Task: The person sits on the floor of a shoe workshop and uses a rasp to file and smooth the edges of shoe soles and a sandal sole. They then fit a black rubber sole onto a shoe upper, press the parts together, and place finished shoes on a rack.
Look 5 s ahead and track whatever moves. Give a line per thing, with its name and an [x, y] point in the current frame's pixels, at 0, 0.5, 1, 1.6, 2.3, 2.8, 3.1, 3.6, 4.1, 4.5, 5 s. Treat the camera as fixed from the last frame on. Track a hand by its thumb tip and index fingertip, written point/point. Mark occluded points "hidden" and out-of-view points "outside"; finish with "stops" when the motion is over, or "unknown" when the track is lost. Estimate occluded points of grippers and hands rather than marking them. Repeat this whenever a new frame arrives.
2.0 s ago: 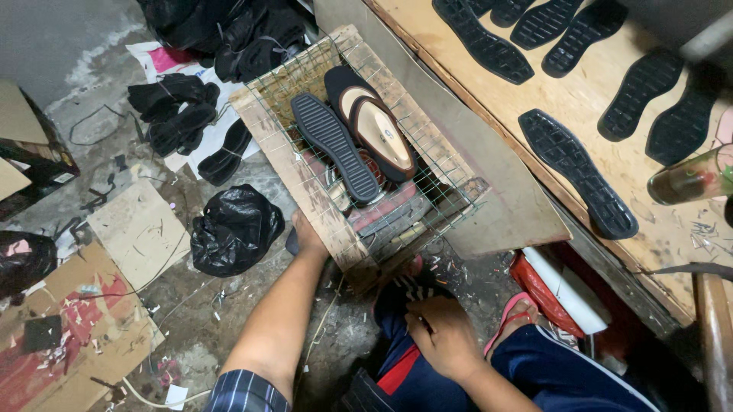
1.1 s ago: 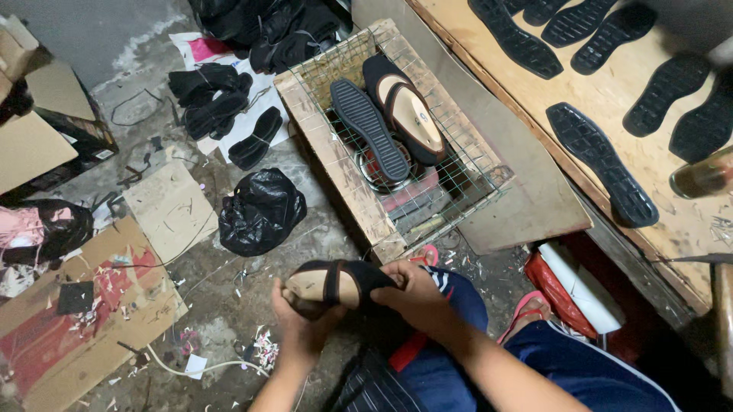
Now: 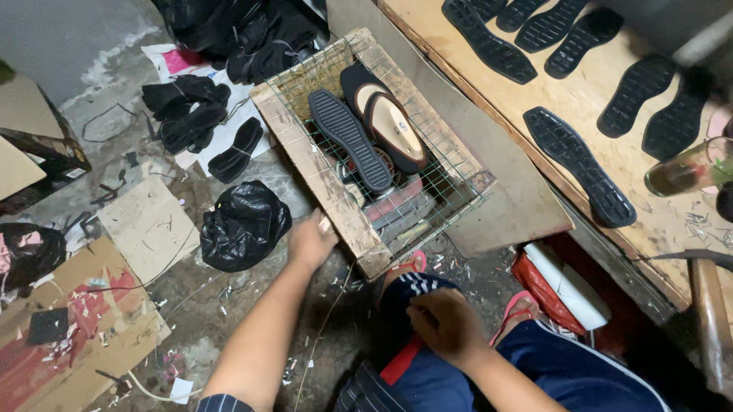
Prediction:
black sandal upper with pink underside: [325, 227] [312, 240] [298, 254] [365, 280] [496, 369] outside [492, 389] stops
black rubber sole: [349, 141] [347, 136] [359, 138] outside outside [627, 410] [451, 317] [302, 280] [352, 184] [358, 181] [359, 179]
left hand: [336, 235]/[325, 213] [344, 225]/[336, 218] [310, 274]/[305, 269] [372, 345]/[390, 307] outside/[492, 340] outside/[419, 383] [411, 315]/[453, 284] [282, 244]/[290, 236] [348, 201]/[333, 186] [372, 183]/[354, 160] [380, 182]/[353, 153]
right hand: [410, 308]/[415, 298] [359, 200]/[380, 169] [413, 182]/[392, 168] outside outside outside outside/[477, 375] [526, 347]/[528, 318] [536, 351]/[551, 328] stops

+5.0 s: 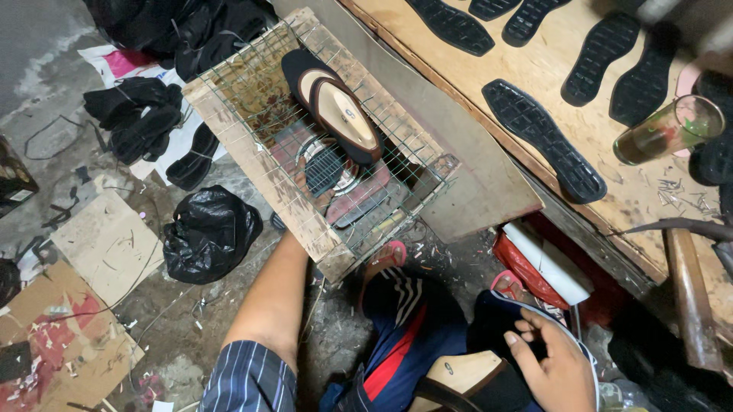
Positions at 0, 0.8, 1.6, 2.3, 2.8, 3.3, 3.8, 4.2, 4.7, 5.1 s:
black rubber sole: [321, 174] [322, 174] [303, 182] [308, 170] [311, 173] [304, 183] [304, 187] [259, 211] [222, 327] [236, 336]
black rubber sole: hidden hidden hidden hidden outside outside [623, 276] [469, 253] [262, 104] [300, 135]
left hand: [343, 176]/[309, 148] [351, 181]/[306, 142] [276, 181]/[292, 179] [270, 179]/[289, 175] [276, 180]/[290, 177] [283, 184]/[292, 183] [286, 188]/[299, 183] [275, 210]/[280, 206] [206, 331]/[221, 311] [216, 340]/[234, 320]
right hand: [511, 337]/[526, 311] [508, 337]/[523, 312] [503, 337]/[520, 311] [611, 347]/[634, 338] outside outside [602, 339]/[621, 300] [477, 262]/[475, 222] [310, 124]/[299, 105] [355, 186]/[340, 169]

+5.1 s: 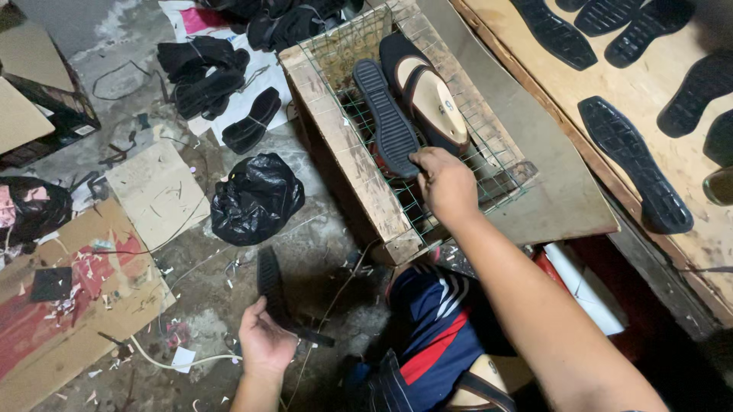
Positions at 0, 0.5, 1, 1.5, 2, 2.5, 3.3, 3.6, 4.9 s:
black sandal upper with pink underside: [490, 386] [490, 386] [481, 393] [479, 351] [483, 340] [495, 327] [492, 321] [487, 318] hidden
black rubber sole: [278, 300] [386, 278] outside outside [513, 404] [518, 411] [512, 406] [510, 409] [453, 342]
left hand: [261, 300]/[278, 284] [382, 300]/[397, 274] outside/[444, 385] [508, 363]/[508, 293] [503, 363]/[520, 318] outside/[534, 332] [534, 403]/[530, 330] [527, 394]/[525, 328] [403, 270]/[415, 250]
right hand: [424, 177]/[414, 158] [431, 357]/[416, 311] outside outside outside/[531, 379] outside/[518, 365] [519, 407]/[515, 361] [519, 411]/[512, 363] [513, 408]/[493, 367]

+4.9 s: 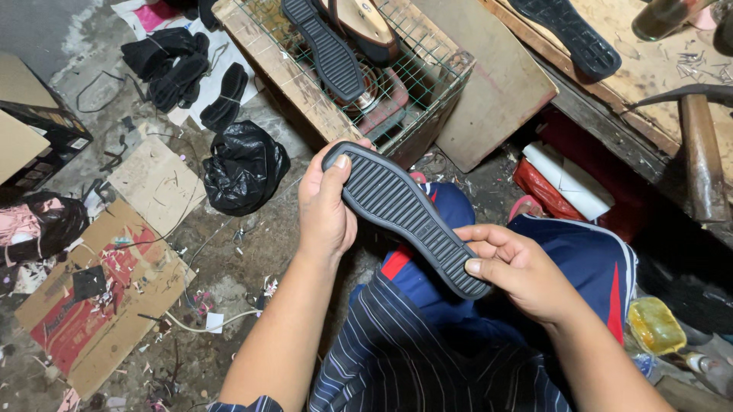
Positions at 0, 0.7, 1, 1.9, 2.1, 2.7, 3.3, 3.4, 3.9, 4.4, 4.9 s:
black sandal upper with pink underside: hidden [424, 213] [417, 229] [404, 246] [405, 245] [405, 247] [400, 248] [401, 250] [397, 252] stops
black rubber sole: [405, 217] [525, 191] [553, 207] [612, 240] [597, 242] [587, 241] [571, 232] [554, 218] [545, 223] [532, 228] [537, 219]
left hand: [343, 159]/[353, 142] [351, 151]/[403, 131] [346, 138]/[393, 143] [334, 161]/[383, 165] [336, 160]/[384, 165] [335, 162]/[382, 167] [330, 166]/[376, 170] [329, 166]/[375, 171] [324, 170]/[368, 174] [320, 172]/[365, 175] [348, 207]/[361, 194]
right hand: [471, 264]/[453, 238] [627, 285]/[642, 198] outside [538, 285]/[553, 230] [539, 282]/[552, 234] [531, 286]/[540, 236] [524, 286]/[525, 247] [524, 290]/[525, 258] [541, 278]/[523, 254] [539, 266]/[519, 253] [536, 244]/[530, 215]

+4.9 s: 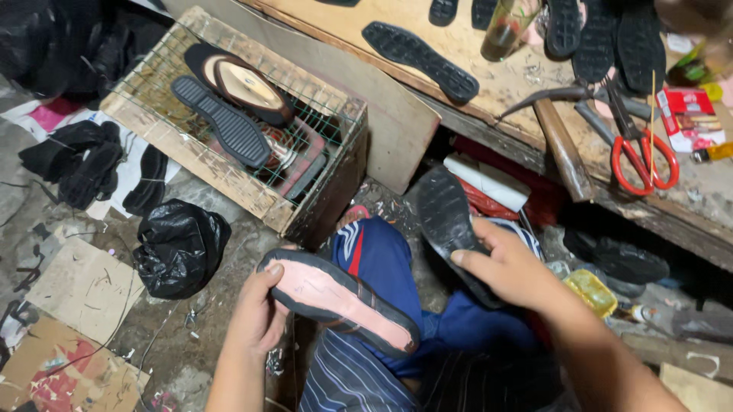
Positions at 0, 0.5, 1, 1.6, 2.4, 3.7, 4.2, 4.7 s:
black sandal upper with pink underside: [339, 301] [403, 283] [407, 286] [406, 289] [399, 285] [413, 282] [402, 276] [408, 282]
black rubber sole: [454, 232] [491, 77] [517, 50] [507, 71] [428, 14] [434, 24] stops
left hand: [280, 268]/[291, 250] [351, 263]/[349, 245] [351, 275]/[351, 255] [351, 277]/[351, 260] [354, 278]/[345, 257] [360, 272]/[354, 249] [372, 280]/[369, 258] [332, 247]/[310, 211]
right hand: [456, 257]/[445, 231] [493, 92]/[510, 56] [520, 77]/[544, 43] [520, 90]/[537, 67] [434, 61]/[445, 38] unknown

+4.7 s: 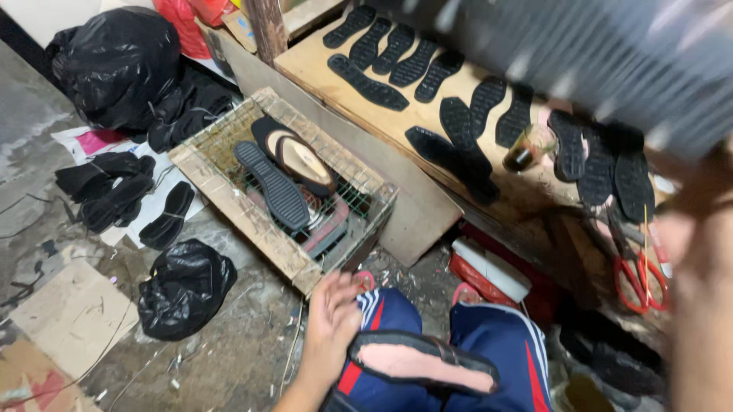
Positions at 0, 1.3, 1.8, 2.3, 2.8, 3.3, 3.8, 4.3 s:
black sandal upper with pink underside: [424, 363] [424, 363] [424, 363] [414, 363] [392, 365] [449, 373] [493, 389] [484, 383]
finished black shoe with brown strap: [596, 63] [406, 291] [538, 169] hidden hidden hidden hidden hidden
left hand: [356, 317]/[337, 278] [337, 285]/[341, 258] [344, 306]/[341, 277] [361, 348]/[340, 313] [346, 349]/[338, 321] [417, 373]/[416, 324] [455, 378]/[465, 337] [444, 379]/[449, 331]
right hand: [679, 182]/[685, 117] [489, 312]/[475, 281] [590, 239]/[647, 188] unknown

